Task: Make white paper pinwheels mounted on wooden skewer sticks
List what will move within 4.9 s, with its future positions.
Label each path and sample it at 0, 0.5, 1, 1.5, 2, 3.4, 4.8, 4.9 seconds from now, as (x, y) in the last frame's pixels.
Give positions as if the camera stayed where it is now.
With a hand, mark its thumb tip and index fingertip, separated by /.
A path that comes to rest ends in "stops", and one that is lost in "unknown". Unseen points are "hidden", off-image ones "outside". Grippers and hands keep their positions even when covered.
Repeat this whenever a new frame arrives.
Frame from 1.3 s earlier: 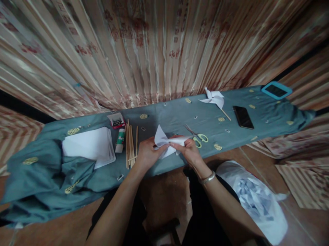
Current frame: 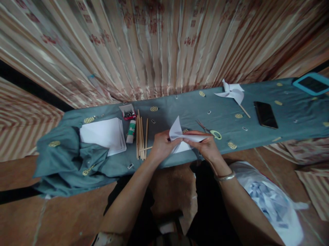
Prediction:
white paper pinwheel on a wooden stick: (181, 137) (180, 137) (180, 137) (180, 138) (182, 137) (199, 127) (196, 127) (196, 127)
left hand: (181, 139)/(180, 138) (180, 138)/(179, 140) (181, 138)/(179, 140) (180, 139)/(179, 142) (182, 141)/(180, 139) (173, 141)/(177, 141) (171, 143)/(175, 142) (172, 143)/(175, 143)
right hand: (183, 140)/(182, 136) (181, 139)/(182, 136) (182, 139)/(181, 137) (181, 140)/(180, 138) (183, 138)/(182, 136) (202, 130)/(200, 130) (198, 131)/(197, 130) (198, 130)/(197, 129)

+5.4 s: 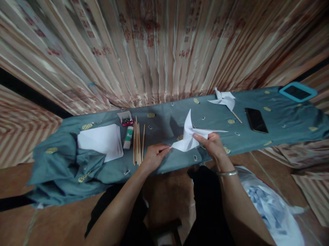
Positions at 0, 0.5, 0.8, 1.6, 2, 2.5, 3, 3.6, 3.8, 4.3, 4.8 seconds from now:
white paper pinwheel on a wooden stick: (191, 133) (191, 132) (191, 132) (190, 129) (180, 116) (182, 117) (181, 117) (177, 116) stops
left hand: (169, 149)/(172, 152) (172, 151)/(174, 153) (172, 152)/(174, 154) (174, 149)/(175, 150) (176, 144)/(176, 144) (178, 146)/(178, 145) stops
right hand: (192, 136)/(192, 133) (193, 135)/(192, 133) (193, 135)/(192, 134) (198, 131)/(194, 128) (206, 127)/(199, 125) (202, 126)/(202, 125) (198, 128)/(198, 129) (188, 132)/(187, 135) (186, 134)/(185, 137) (180, 137)/(181, 140) (192, 131)/(189, 137)

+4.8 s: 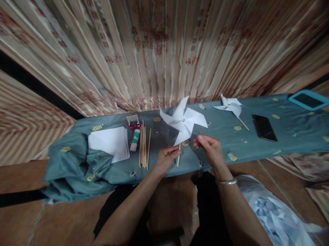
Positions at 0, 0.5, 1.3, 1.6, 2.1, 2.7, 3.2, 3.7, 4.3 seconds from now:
white paper pinwheel on a wooden stick: (183, 120) (187, 122) (190, 123) (189, 122) (192, 125) (189, 122) stops
right hand: (198, 136)/(195, 142) (217, 129)/(217, 127) (211, 131)/(210, 129) (211, 132)/(209, 131) (212, 131)/(213, 129) (205, 134)/(205, 136) (196, 139)/(196, 142) (187, 145)/(190, 148) (183, 145)/(184, 150)

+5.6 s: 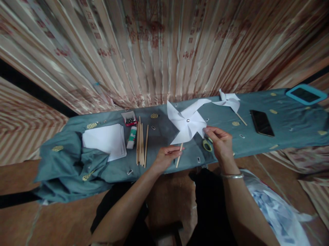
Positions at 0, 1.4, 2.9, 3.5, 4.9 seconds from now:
white paper pinwheel on a wooden stick: (188, 121) (184, 118) (193, 121) (195, 124) (188, 120)
right hand: (204, 130)/(205, 130) (192, 138)/(194, 140) (218, 127)/(214, 132) (219, 128)/(213, 127) (187, 141)/(188, 145)

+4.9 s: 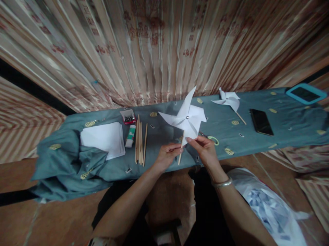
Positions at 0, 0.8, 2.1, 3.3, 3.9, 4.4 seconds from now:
white paper pinwheel on a wooden stick: (187, 118) (190, 117) (225, 98) (228, 101) stops
right hand: (187, 139)/(187, 143) (182, 146)/(186, 148) (229, 112)/(230, 113) (170, 146)/(168, 145) (169, 142)/(166, 142) (167, 145)/(165, 143)

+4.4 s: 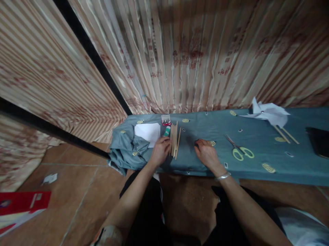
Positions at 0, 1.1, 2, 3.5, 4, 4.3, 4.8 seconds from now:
white square paper sheet: hidden (148, 134) (148, 135) (206, 147) (206, 148) (204, 149) (208, 146)
left hand: (168, 145)/(172, 141) (150, 139)/(150, 141) (149, 138)/(147, 143) (210, 163)/(211, 157) (201, 157)/(201, 159) (213, 161)/(213, 160) (208, 166)/(205, 156)
right hand: (196, 146)/(194, 144) (195, 147)/(194, 144) (196, 147)/(194, 144) (216, 163)/(211, 161) (219, 159)/(221, 145) (219, 160)/(214, 158) (222, 156)/(218, 155)

